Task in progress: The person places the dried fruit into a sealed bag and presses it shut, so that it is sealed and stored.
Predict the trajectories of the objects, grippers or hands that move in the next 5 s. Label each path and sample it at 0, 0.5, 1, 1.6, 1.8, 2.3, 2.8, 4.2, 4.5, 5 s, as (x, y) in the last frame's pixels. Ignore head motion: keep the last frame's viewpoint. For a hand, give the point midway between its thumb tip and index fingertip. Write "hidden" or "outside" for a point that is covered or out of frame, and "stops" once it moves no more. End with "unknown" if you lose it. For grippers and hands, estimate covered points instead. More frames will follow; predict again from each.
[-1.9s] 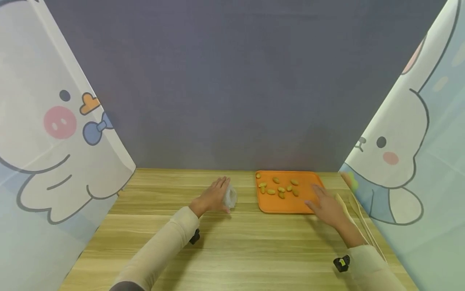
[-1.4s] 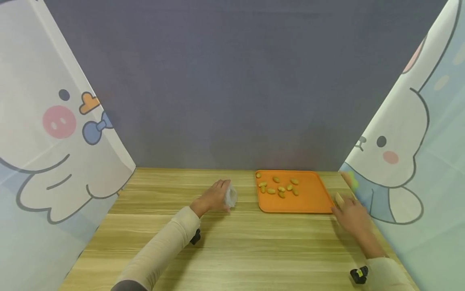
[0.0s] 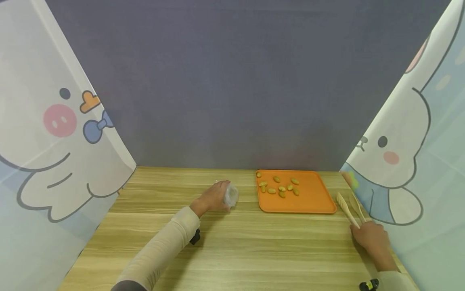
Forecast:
cream tongs: (360, 223) (359, 217) (349, 205) (328, 199) (323, 200) (318, 202) (316, 203) (312, 198) (309, 197) (299, 196)
yellow dried fruit piece: (296, 192) (296, 192) (296, 192) (296, 192) (296, 192) (296, 192) (296, 192) (290, 183) (285, 181) (274, 181)
right hand: (368, 235) (369, 226) (355, 213) (336, 208) (333, 212) (327, 214) (325, 213) (321, 207) (316, 205) (306, 206)

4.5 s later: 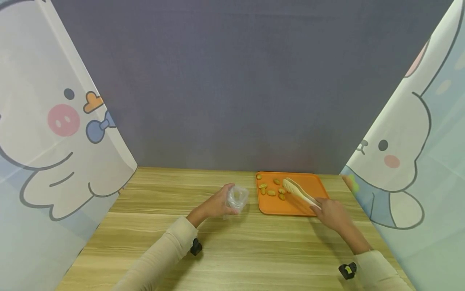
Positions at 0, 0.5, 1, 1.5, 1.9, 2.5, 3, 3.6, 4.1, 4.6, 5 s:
cream tongs: (307, 198) (296, 197) (286, 198) (276, 200) (271, 200) (271, 199) (280, 198) (291, 199) (300, 202) (302, 204) (302, 205)
yellow dried fruit piece: (285, 183) (274, 182) (262, 184) (251, 186) (246, 187) hidden hidden hidden hidden hidden hidden
right hand: (316, 208) (305, 208) (294, 208) (284, 209) (279, 209) (278, 207) (287, 206) (300, 208) (309, 211) (311, 214) (311, 215)

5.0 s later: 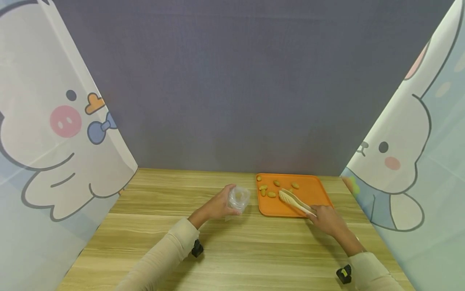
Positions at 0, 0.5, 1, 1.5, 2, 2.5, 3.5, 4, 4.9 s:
cream tongs: (302, 206) (302, 207) (302, 205) (298, 201) (288, 199) (279, 199) (269, 200) (268, 199) (284, 192)
yellow dried fruit piece: hidden hidden (282, 196) (276, 187) (266, 185) (254, 185) (244, 188) (243, 195) hidden
right hand: (311, 217) (311, 218) (311, 216) (308, 210) (298, 207) (287, 207) (277, 207) (276, 206) (293, 199)

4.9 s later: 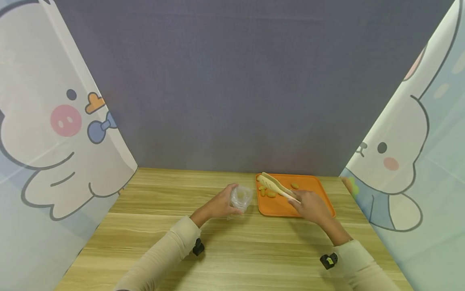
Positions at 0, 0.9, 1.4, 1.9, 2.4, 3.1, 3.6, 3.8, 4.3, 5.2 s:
cream tongs: (283, 192) (291, 199) (290, 202) (290, 204) (290, 204) (290, 198) (282, 197) (280, 197) (273, 197) (274, 195)
yellow dried fruit piece: (271, 194) (271, 194) (271, 194) (271, 194) (271, 194) (268, 185) (259, 184) (256, 183) (248, 185) hidden
right hand: (292, 199) (300, 207) (300, 211) (299, 213) (299, 212) (298, 207) (290, 206) (288, 205) (280, 205) (281, 203)

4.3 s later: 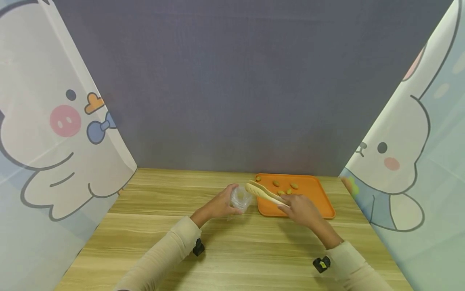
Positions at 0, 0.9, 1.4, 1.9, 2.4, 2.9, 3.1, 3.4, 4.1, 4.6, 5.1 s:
cream tongs: (273, 197) (274, 195) (285, 194) (285, 198) (284, 200) (282, 201) (281, 200) (280, 201) (281, 201) (285, 199) (283, 197)
yellow dried fruit piece: (263, 193) (263, 193) (263, 193) (263, 193) (263, 193) (263, 193) (263, 193) (263, 193) (262, 192) (265, 186) (261, 183)
right hand: (280, 206) (281, 203) (292, 202) (293, 206) (292, 208) (290, 209) (289, 210) (289, 210) (290, 210) (293, 208) (292, 205)

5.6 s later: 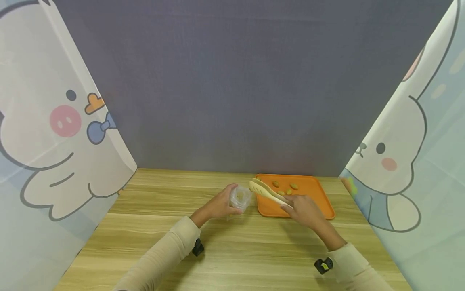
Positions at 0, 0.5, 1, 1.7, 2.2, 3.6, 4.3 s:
cream tongs: (276, 197) (269, 198) (270, 197) (283, 192) (291, 193) (296, 200) (295, 201)
yellow dried fruit piece: (251, 183) (244, 185) (244, 195) stops
right hand: (284, 206) (277, 206) (277, 204) (292, 200) (300, 202) (306, 208) (305, 210)

